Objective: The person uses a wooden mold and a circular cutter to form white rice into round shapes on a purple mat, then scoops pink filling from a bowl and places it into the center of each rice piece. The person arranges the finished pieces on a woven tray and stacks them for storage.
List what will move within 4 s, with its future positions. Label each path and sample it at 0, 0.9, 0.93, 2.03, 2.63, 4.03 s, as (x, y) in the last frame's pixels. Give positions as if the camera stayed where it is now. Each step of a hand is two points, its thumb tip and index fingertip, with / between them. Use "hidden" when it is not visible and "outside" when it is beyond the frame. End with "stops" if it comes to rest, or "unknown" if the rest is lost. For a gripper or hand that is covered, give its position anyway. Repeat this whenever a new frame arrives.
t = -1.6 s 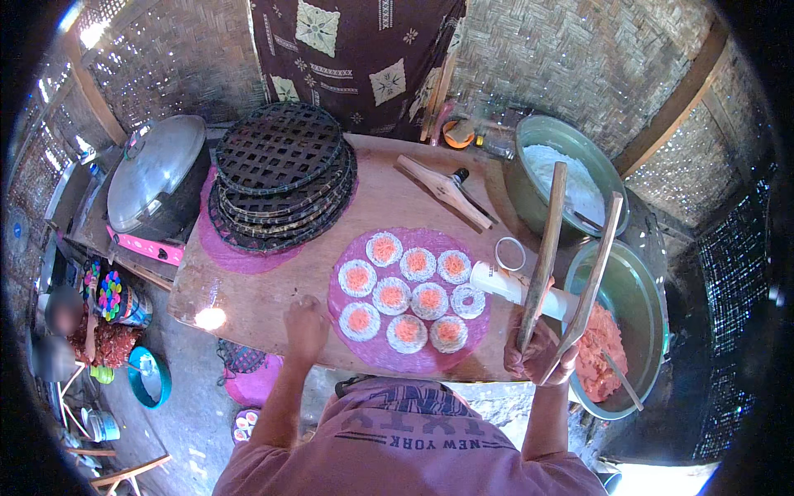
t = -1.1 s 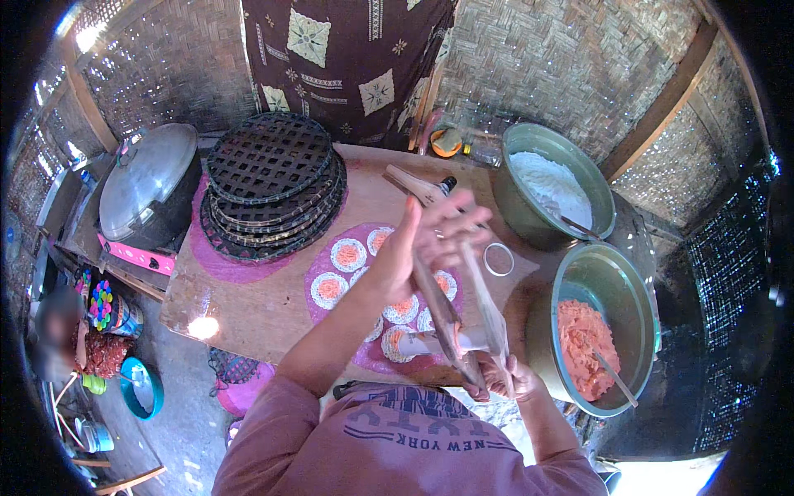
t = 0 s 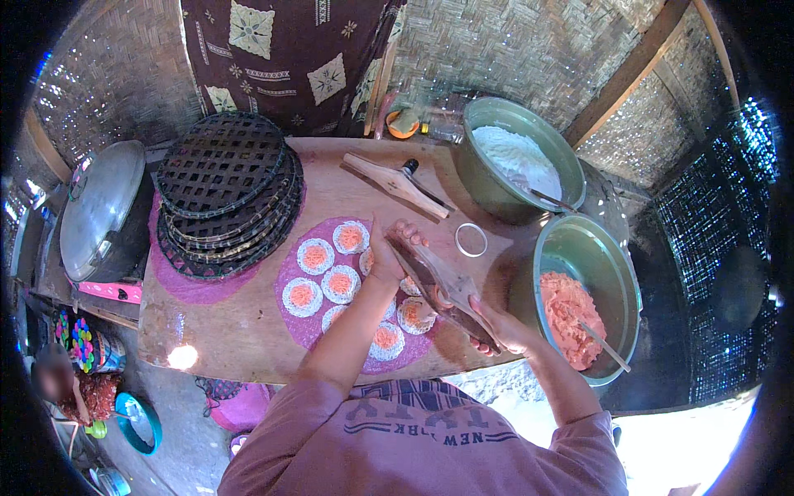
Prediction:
wooden press with white tube: (444, 289) (379, 258) (362, 261) (226, 333) stops
purple mat with ten rice rounds: (350, 295) (350, 295) (350, 295) (362, 294) (381, 278) (231, 170)
left hand: (373, 210)/(395, 229) (272, 200)/(297, 217) (245, 201)/(272, 220) (285, 271)/(276, 271) (311, 258)/(308, 257) (168, 169)/(169, 175)
right hand: (473, 301)/(465, 334) (441, 320)/(436, 302) (442, 320)/(438, 301) (445, 281)/(446, 284) (458, 259)/(458, 259) (298, 139)/(293, 144)

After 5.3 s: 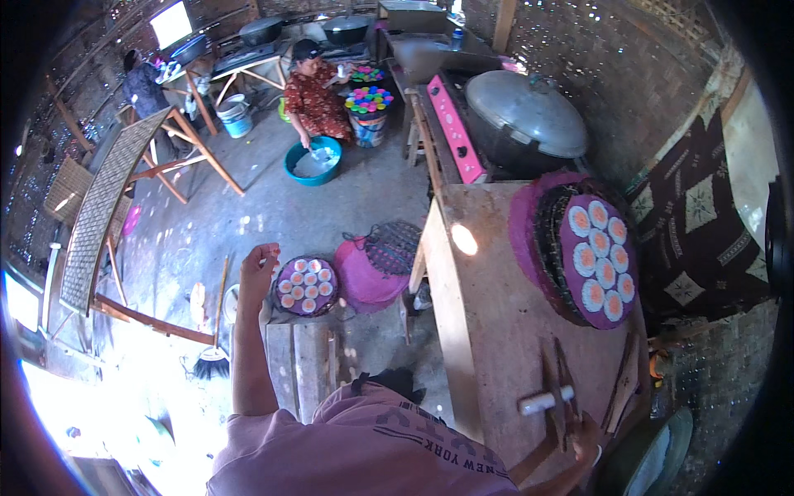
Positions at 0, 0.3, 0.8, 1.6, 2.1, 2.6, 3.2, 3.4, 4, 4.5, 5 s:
wooden press with white tube: (556, 397) (568, 413) stops
string-handled woven tray with rice rounds: (305, 286) (305, 286) (305, 286) (305, 286) (306, 284) (291, 261) (296, 201) (313, 203) (459, 250) (465, 265) (479, 259)
left hand: (273, 255)/(276, 247) (255, 266)/(256, 262) (264, 294)/(266, 294) (277, 317)/(279, 322) (276, 309)/(276, 312) (260, 264)/(261, 265) (231, 190)/(234, 194) (230, 121)/(239, 121) (431, 81)/(436, 83) (534, 202)/(526, 211) (524, 180)/(511, 191)
right hand: (570, 420)/(572, 417) (606, 396)/(610, 388) (354, 275)/(353, 280) (356, 312)/(359, 307) (358, 285)/(360, 289) (334, 265)/(331, 267) (351, 212)/(355, 224) (431, 139)/(427, 149) (617, 230)/(600, 240) (523, 179)/(518, 197) (559, 307)/(560, 295)

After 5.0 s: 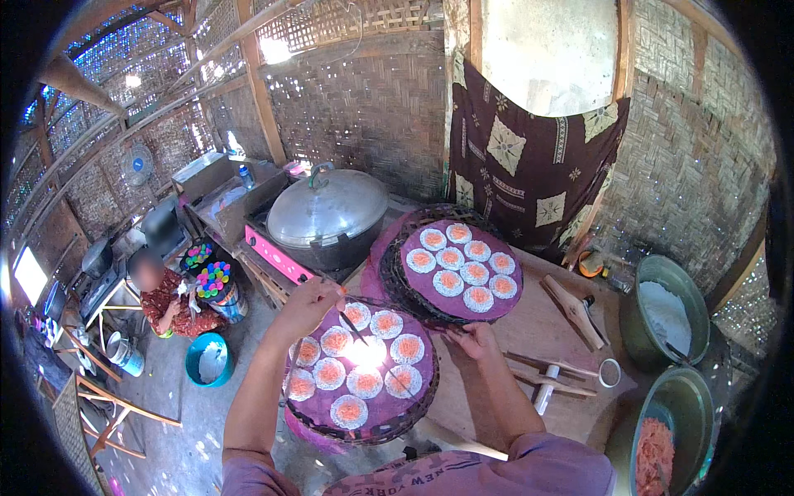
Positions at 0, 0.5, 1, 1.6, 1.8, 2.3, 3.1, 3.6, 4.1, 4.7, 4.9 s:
string-handled woven tray with rice rounds: (360, 370) (372, 345) (377, 346) (363, 346) stops
white plastic bucket: outside outside outside outside outside outside outside (271, 443) (316, 448) (347, 460) (346, 465)
stack of colorful small cups: hidden hidden hidden hidden hidden hidden hidden (370, 477) (370, 477) (356, 484) (349, 485)
left hand: (338, 295)/(338, 309) (360, 269)/(355, 280) (374, 279)/(371, 287) (239, 277)/(240, 276) (243, 378)/(238, 375) outside outside (272, 474)/(269, 470) (303, 483)/(296, 483) outside outside/(333, 495)
right hand: (464, 327)/(459, 318) (459, 291)/(454, 284) (478, 295)/(474, 299) (548, 318)/(542, 314) (524, 336)/(533, 325) (337, 469)/(339, 465) (366, 471)/(359, 458) (319, 444)/(323, 443) (341, 463)/(339, 462) (355, 486)/(353, 470) (348, 493)/(344, 473)

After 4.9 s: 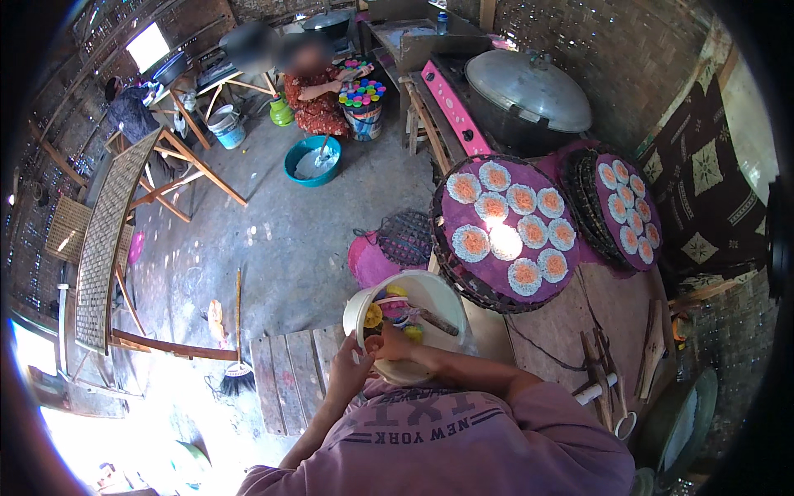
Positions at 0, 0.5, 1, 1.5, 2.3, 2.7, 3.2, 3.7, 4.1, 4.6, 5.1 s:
white plastic bucket: (404, 326) (374, 322) (324, 329) (286, 375) (260, 354) hidden hidden hidden hidden hidden hidden
stack of colorful small cups: (375, 343) (354, 342) (357, 321) (394, 301) (395, 306) (410, 230) (485, 180) (528, 195) (496, 197) (421, 156) (395, 162)
small orange cup: hidden hidden hidden hidden (396, 301) (454, 209) stops
small pink cup: hidden hidden hidden hidden hidden (414, 221) (509, 159) (539, 167) stops
small pale green cup: hidden hidden hidden hidden hidden hidden (493, 172) (548, 193) (515, 281) (501, 285) (501, 285)
small dark green cup: hidden hidden hidden hidden hidden hidden hidden hidden (504, 199) (427, 155) (400, 161)
left hand: (371, 356)/(363, 347) (348, 354)/(338, 336) (303, 358)/(301, 354) (317, 372)/(313, 369) (380, 290)/(411, 296) (397, 220)/(414, 225) (479, 167)/(486, 174) (531, 184)/(531, 189) (501, 197)/(494, 190) (418, 151)/(418, 147) (390, 157)/(392, 153)
right hand: (368, 350)/(379, 329) (348, 354)/(358, 328) (362, 319)/(349, 309) (401, 302)/(393, 288) (402, 305)/(411, 285) (464, 209)/(460, 202) (514, 155)/(512, 153) (549, 191)/(548, 186) (514, 276)/(514, 271) (487, 218)/(487, 215) (464, 209)/(465, 206)

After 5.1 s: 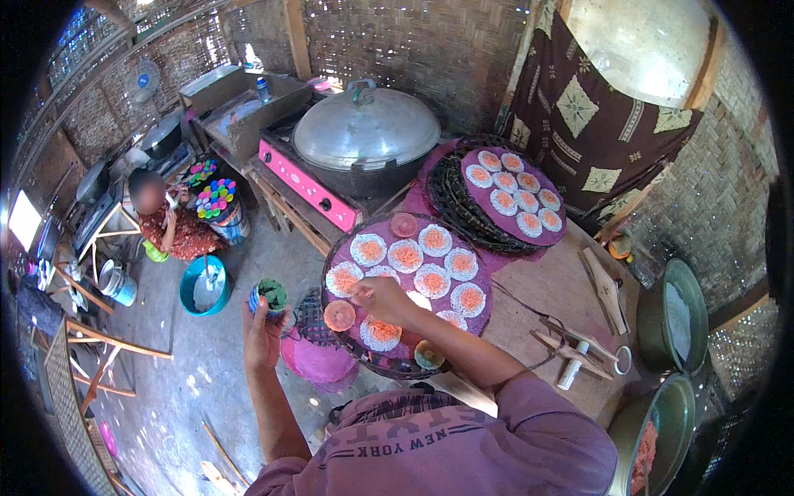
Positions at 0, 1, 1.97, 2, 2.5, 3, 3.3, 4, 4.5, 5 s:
purple mat with ten rice rounds: (514, 195) (514, 195) (514, 195) (514, 195) (514, 195) (517, 195) (452, 247) (404, 285) stops
dark woven bamboo tray: hidden hidden hidden hidden hidden (512, 204) (452, 255) (406, 292) (406, 292) hidden
stack of colorful small cups: (268, 299) (405, 303) (368, 277) (367, 276) (344, 259) (260, 297) (254, 294) (247, 300) (259, 292) (491, 376)
small dark green cup: (272, 294) (481, 278) (485, 282) (485, 283) (489, 278) stops
left hand: (260, 300)/(260, 289) (395, 286)/(403, 285) (369, 245)/(388, 227) (370, 247)/(389, 225) (348, 274)/(351, 239) (277, 305)/(264, 276) (273, 298)/(258, 273) (267, 304)/(254, 280) (280, 300)/(269, 274) (496, 396)/(507, 355)
right hand: (356, 300)/(356, 295) (489, 277)/(486, 272) (498, 277)/(497, 273) (496, 278)/(495, 274) (529, 235)/(526, 232) (541, 254)/(544, 244) (514, 316)/(508, 301) (461, 342)/(461, 324) (472, 340)/(470, 333) (503, 377)/(498, 353)

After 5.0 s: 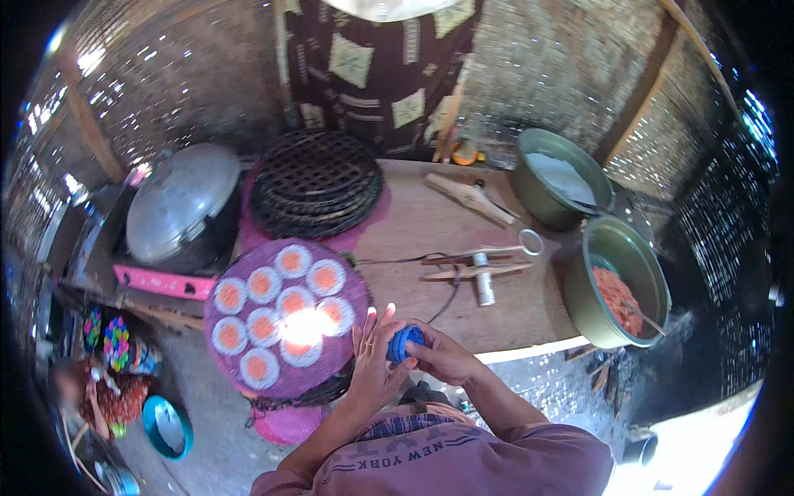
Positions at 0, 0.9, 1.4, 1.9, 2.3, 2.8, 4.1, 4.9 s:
wooden press with white tube: (481, 267) (481, 267) (472, 282) (497, 292) (508, 293) stops
dark woven bamboo tray: (318, 169) (318, 169) (318, 169) (318, 169) (316, 170) (312, 165) (534, 182) (467, 279)
stack of colorful small cups: (404, 345) (560, 242) stops
empty purple mesh mat: (304, 233) (304, 233) (304, 233) (304, 233) (304, 233) (304, 233) (327, 248) (416, 163)
left hand: (417, 361)/(399, 322) (331, 205)/(326, 191) (342, 195)/(332, 180) (367, 203)/(359, 184) (345, 202)/(335, 190) (333, 202)/(333, 185) (382, 216)/(379, 212) (443, 120)/(437, 126)
right hand: (411, 341)/(395, 322) (506, 255)/(509, 234) (504, 297)/(507, 264) (526, 290)/(539, 259) (416, 222)/(410, 216) (365, 190)/(364, 191) (590, 218)/(585, 215) (526, 280)/(518, 280)

